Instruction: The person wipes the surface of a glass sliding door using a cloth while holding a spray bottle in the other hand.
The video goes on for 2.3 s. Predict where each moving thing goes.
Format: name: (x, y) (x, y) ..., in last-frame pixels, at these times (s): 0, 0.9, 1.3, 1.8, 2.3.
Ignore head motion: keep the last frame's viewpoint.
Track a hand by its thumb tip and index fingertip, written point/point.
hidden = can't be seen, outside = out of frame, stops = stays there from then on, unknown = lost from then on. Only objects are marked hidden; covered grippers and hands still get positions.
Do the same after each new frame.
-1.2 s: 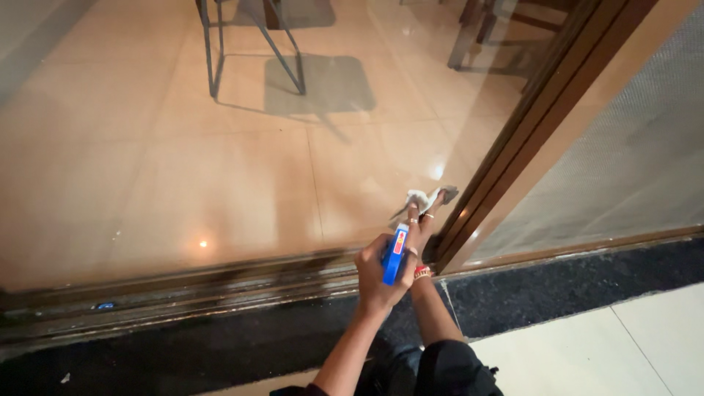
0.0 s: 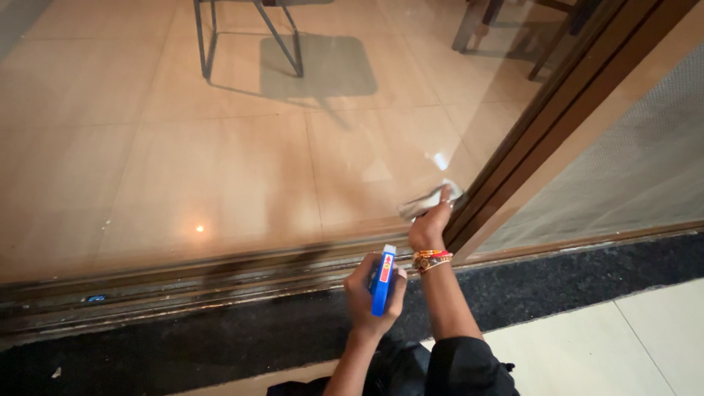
blue spray bottle: (383, 282) (380, 285) (371, 288) (367, 287) (353, 284)
white cleaning cloth: (436, 198) (442, 177) (433, 172) (410, 172) (408, 212)
left hand: (401, 271)/(393, 265) (398, 274)/(392, 271) (388, 275)/(383, 270) (384, 274)/(377, 273) (371, 274)/(364, 269)
right hand: (448, 187)/(442, 184) (433, 177)/(461, 172) (403, 180)/(440, 159) (390, 193)/(410, 166) (395, 212)/(407, 202)

